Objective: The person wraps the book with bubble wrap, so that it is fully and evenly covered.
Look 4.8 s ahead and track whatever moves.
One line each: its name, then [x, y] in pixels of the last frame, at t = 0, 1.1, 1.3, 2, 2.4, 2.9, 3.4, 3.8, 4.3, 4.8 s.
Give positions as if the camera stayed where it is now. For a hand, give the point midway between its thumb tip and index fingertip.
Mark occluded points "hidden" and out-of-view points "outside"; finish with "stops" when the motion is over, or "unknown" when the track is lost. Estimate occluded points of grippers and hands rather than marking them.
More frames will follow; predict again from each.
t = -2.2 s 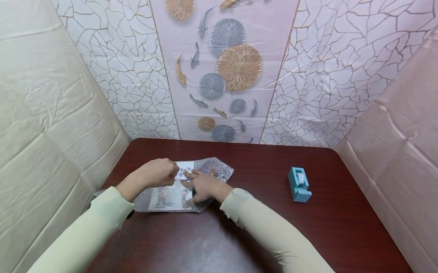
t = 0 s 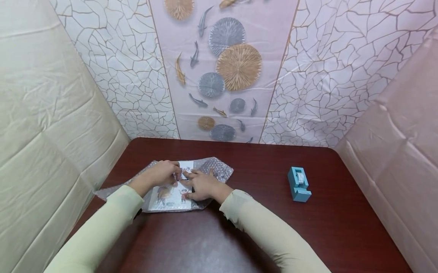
left hand: [182, 182] [181, 178] [180, 176] [166, 174] [143, 174] [133, 183] [124, 181] [124, 176] [133, 174] [154, 173]

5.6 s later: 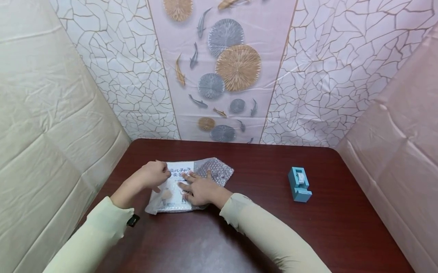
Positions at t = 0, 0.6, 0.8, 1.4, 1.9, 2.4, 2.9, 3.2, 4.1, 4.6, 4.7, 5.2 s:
left hand: [174, 175] [178, 179] [180, 181] [183, 183] [186, 186] [186, 191] [185, 191] [188, 193] [186, 194] [180, 197] stops

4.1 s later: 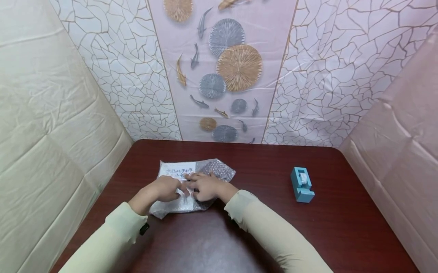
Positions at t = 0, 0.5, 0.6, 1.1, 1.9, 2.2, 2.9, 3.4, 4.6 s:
left hand: [187, 194] [181, 197] [181, 199] [181, 200] [178, 192] [178, 192] [178, 191] stops

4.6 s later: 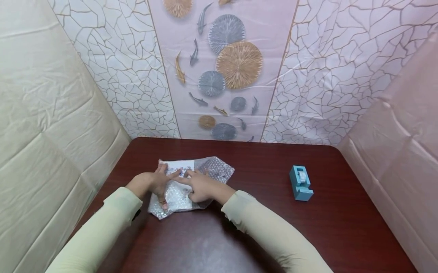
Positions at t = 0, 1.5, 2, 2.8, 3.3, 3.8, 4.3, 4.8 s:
left hand: [179, 187] [194, 181] [194, 180] [195, 181] [194, 180] [191, 180] [192, 181] [187, 177]
right hand: [187, 185] [219, 173] [229, 168] [211, 159] [204, 159] [198, 161] [202, 160] [196, 163]

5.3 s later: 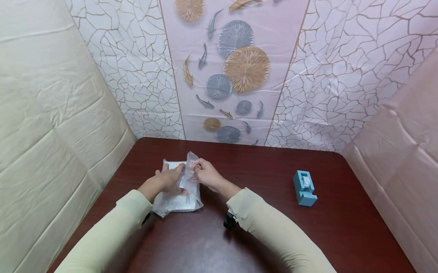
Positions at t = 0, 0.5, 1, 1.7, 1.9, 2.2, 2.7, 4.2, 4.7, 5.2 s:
left hand: [191, 177] [190, 176] [193, 174] [193, 178] [189, 179] [186, 179] [184, 181] [180, 178] stops
right hand: [197, 167] [194, 171] [193, 173] [189, 176] [189, 176] [189, 176] [190, 178] [186, 183] stops

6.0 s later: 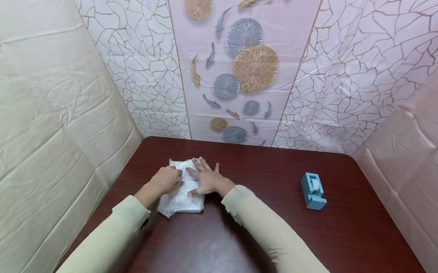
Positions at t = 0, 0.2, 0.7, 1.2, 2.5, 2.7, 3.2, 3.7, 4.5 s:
left hand: [186, 179] [188, 179] [191, 176] [190, 178] [189, 189] stops
right hand: [191, 179] [192, 179] [192, 179] [197, 182] [226, 183] [233, 184] [255, 186] [279, 189] [318, 197]

